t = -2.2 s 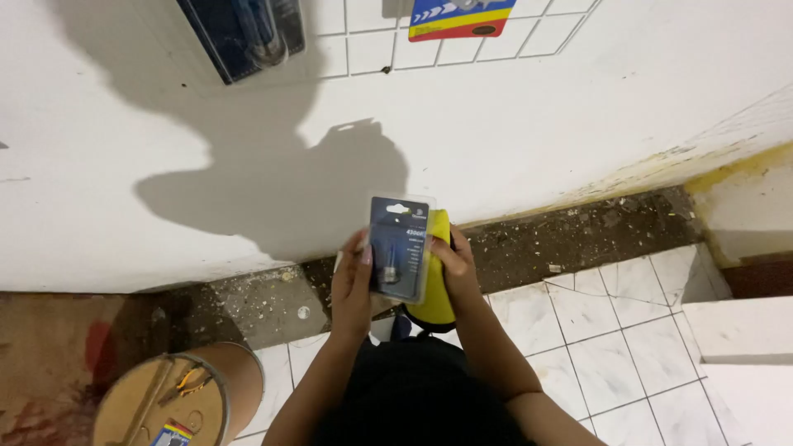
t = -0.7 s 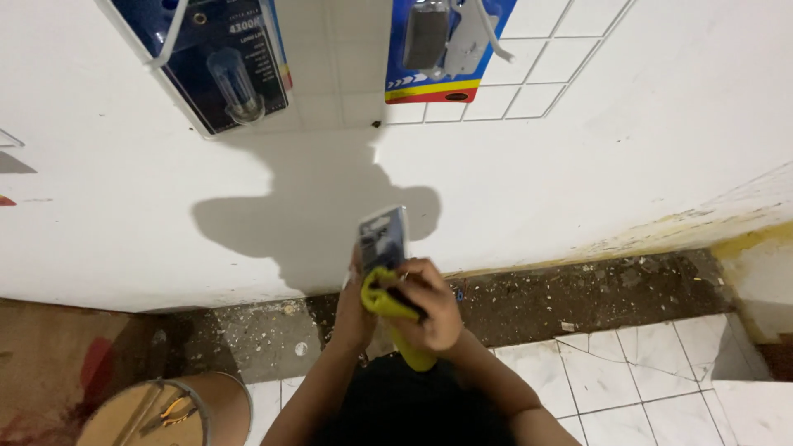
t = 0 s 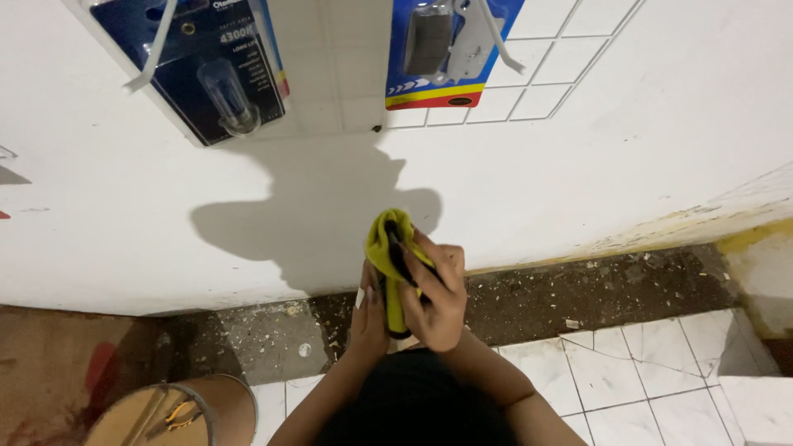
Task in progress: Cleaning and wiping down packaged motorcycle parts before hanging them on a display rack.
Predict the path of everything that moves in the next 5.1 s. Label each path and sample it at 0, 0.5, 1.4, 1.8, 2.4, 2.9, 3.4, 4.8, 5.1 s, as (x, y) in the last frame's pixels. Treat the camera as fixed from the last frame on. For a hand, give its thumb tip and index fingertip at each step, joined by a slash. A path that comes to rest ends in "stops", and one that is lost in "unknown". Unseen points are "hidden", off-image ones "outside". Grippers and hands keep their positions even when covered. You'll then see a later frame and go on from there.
dark blue light bulb blister pack: (387, 284) (386, 299) (382, 296) (359, 259) (355, 251) (354, 263) (430, 249) (476, 82) (461, 52)
yellow cloth with black trim: (395, 263) (403, 270) (412, 272) (390, 319) (383, 319) (404, 306) (451, 316) (480, 187) (472, 159)
left hand: (370, 289)/(372, 258) (386, 291)/(391, 271) (377, 310)/(375, 277) (335, 291)/(337, 256) (347, 285)/(338, 236) (386, 288)/(321, 242) (401, 290)/(364, 229) (450, 121)/(433, 93) (436, 90)/(418, 70)
right hand: (405, 268)/(398, 251) (409, 283)/(401, 263) (420, 287)/(405, 264) (394, 322)/(378, 311) (396, 325)/(380, 309) (398, 333)/(391, 303) (464, 305)/(451, 291) (504, 155)/(488, 155) (493, 126)/(480, 129)

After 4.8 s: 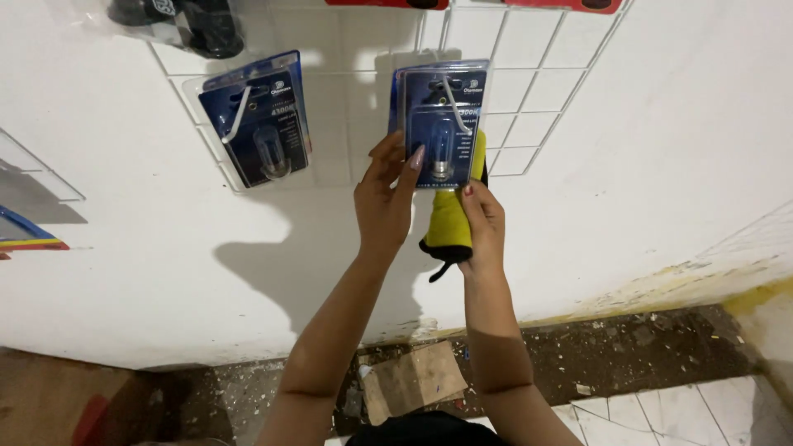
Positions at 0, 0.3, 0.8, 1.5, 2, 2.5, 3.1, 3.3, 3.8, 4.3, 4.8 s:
dark blue light bulb blister pack: (442, 128) (430, 107) (423, 87) stops
dark blue light bulb blister pack: (255, 126) (255, 126) (255, 126) (238, 130) (231, 166) (314, 275) (351, 312) (330, 320) (338, 319) (342, 361) (323, 359)
yellow cloth with black trim: (452, 217) (445, 193) (469, 229) (462, 306) (463, 307) (461, 309) (389, 343) (366, 368) (338, 368) (368, 347) (362, 346)
left hand: (418, 157)/(404, 136) (409, 134)/(395, 119) (277, 206)/(290, 201) (216, 163)/(222, 169) (207, 202)/(224, 183) (315, 312)/(304, 294) (375, 354)/(350, 322) (348, 363)/(332, 325) (338, 368)/(335, 340) (326, 388)/(344, 351) (311, 378)/(328, 343)
right hand: (472, 189)/(458, 189) (462, 165)/(451, 168) (469, 220)/(462, 207) (462, 296)/(456, 291) (462, 298)/(454, 292) (456, 307)/(472, 267) (393, 347)/(389, 313) (368, 374)/(368, 338) (351, 389)/(348, 362) (369, 353)/(368, 327) (372, 344)/(353, 312)

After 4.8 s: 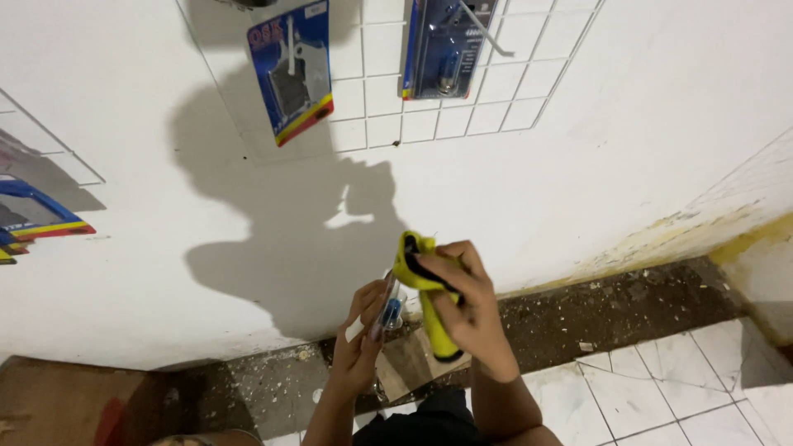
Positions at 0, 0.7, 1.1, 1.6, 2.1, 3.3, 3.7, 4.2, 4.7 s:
dark blue light bulb blister pack: (388, 306) (387, 315) (373, 324) (336, 325) (380, 343) (356, 301) (363, 276) (373, 279) (362, 273)
yellow cloth with black trim: (428, 287) (419, 290) (405, 301) (427, 289) (427, 326) (439, 289) (437, 277) (406, 277) (401, 297)
left hand: (382, 322)/(394, 290) (375, 335)/(389, 301) (361, 341)/(374, 308) (305, 346)/(339, 305) (337, 346)/(385, 321) (319, 303)/(360, 271) (340, 297)/(358, 267) (370, 311)/(364, 280) (375, 313)/(355, 286)
right hand: (433, 287)/(419, 255) (425, 291)/(402, 274) (413, 296)/(391, 281) (429, 276)/(431, 231) (417, 318)/(419, 283) (424, 297)/(437, 274) (440, 264)/(442, 239) (409, 291)/(405, 254) (401, 299)/(399, 273)

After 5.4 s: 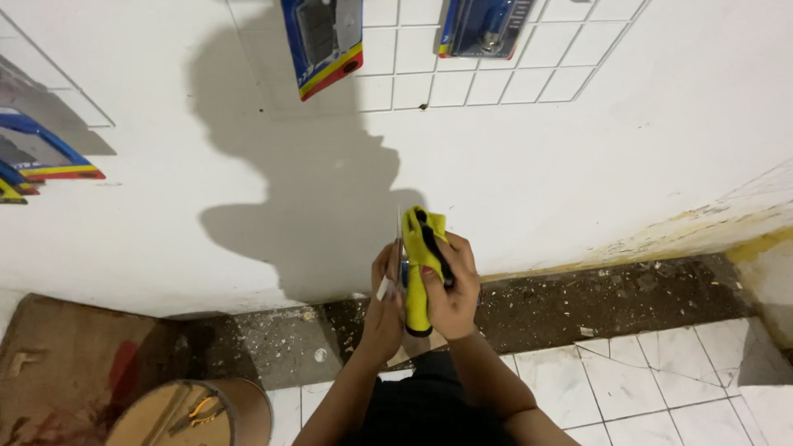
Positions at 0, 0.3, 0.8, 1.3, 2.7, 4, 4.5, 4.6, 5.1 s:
dark blue light bulb blister pack: (400, 263) (365, 236) (365, 230) (376, 235) (334, 251) (350, 245) (357, 258) (353, 252) (357, 260)
yellow cloth with black trim: (424, 265) (393, 293) (391, 295) (386, 291) (385, 315) (400, 301) (411, 267) (409, 280) (406, 278)
left hand: (385, 280)/(391, 242) (367, 270)/(386, 251) (363, 253)/(367, 227) (357, 273)/(372, 237) (324, 286)/(347, 230) (355, 277)/(364, 253) (352, 284)/(370, 273) (346, 281)/(361, 271) (345, 286)/(364, 282)
right hand: (425, 265)/(427, 241) (399, 303)/(400, 277) (394, 302)/(397, 278) (391, 297)/(390, 279) (387, 324)/(383, 308) (399, 302)/(386, 290) (413, 278)/(403, 255) (405, 286)/(399, 262) (405, 281)/(395, 263)

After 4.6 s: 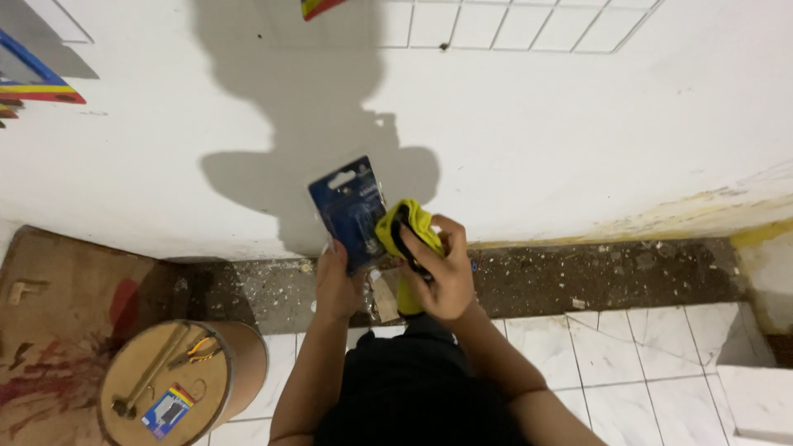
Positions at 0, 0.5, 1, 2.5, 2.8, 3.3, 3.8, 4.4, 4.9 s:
dark blue light bulb blister pack: (352, 213) (356, 221) (372, 221) (384, 229) (395, 231) (393, 232) (385, 226) (370, 217) (377, 217)
yellow cloth with black trim: (409, 244) (406, 241) (418, 234) (417, 251) (422, 248) (419, 241) (412, 248) (401, 268) (405, 270)
left hand: (343, 242)/(359, 233) (343, 247)/(362, 245) (360, 257)/(374, 249) (383, 252)/(379, 209) (393, 251)/(375, 212) (385, 246)/(387, 208) (380, 239)/(383, 207) (381, 250)/(376, 219) (393, 258)/(380, 220)
right hand: (405, 249)/(400, 224) (405, 244)/(395, 225) (414, 242)/(406, 222) (416, 253)/(417, 230) (425, 248)/(427, 227) (420, 242)/(422, 221) (414, 249)/(416, 229) (400, 266)/(403, 250) (404, 267)/(405, 249)

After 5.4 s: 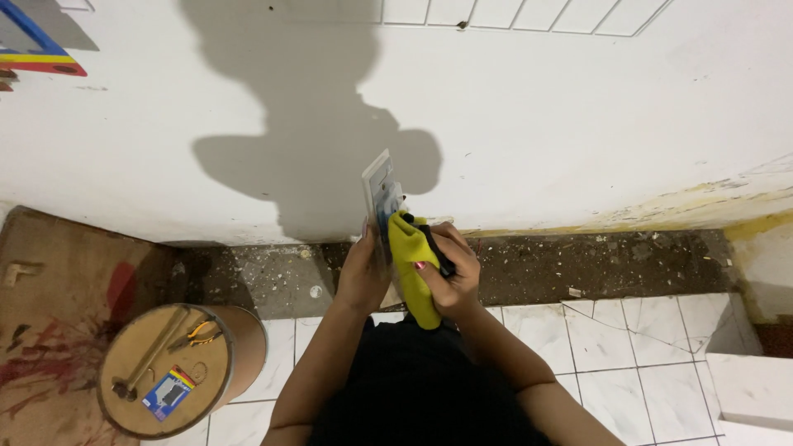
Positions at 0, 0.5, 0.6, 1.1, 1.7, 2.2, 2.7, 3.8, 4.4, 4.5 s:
dark blue light bulb blister pack: (383, 206) (372, 208) (387, 201) (393, 191) (385, 181) (398, 174) (407, 185) (435, 186) (398, 160) (438, 186)
yellow cloth with black trim: (415, 264) (388, 277) (397, 263) (400, 251) (400, 242) (426, 234) (444, 226) (462, 206) (442, 221) (466, 192)
left hand: (376, 225)/(395, 211) (379, 241)/(382, 213) (392, 242)/(395, 216) (370, 245)/(389, 208) (372, 241)/(382, 211) (382, 228)/(402, 215) (400, 219)/(401, 187) (427, 204)/(428, 169) (405, 194)/(407, 163) (434, 199)/(434, 164)
right hand: (414, 256)/(414, 237) (385, 277)/(393, 262) (396, 265)/(402, 248) (402, 250)/(406, 233) (400, 241)/(402, 217) (423, 226)/(423, 208) (444, 210)/(448, 193) (458, 203)/(469, 181) (443, 238)/(456, 201) (463, 202)/(477, 164)

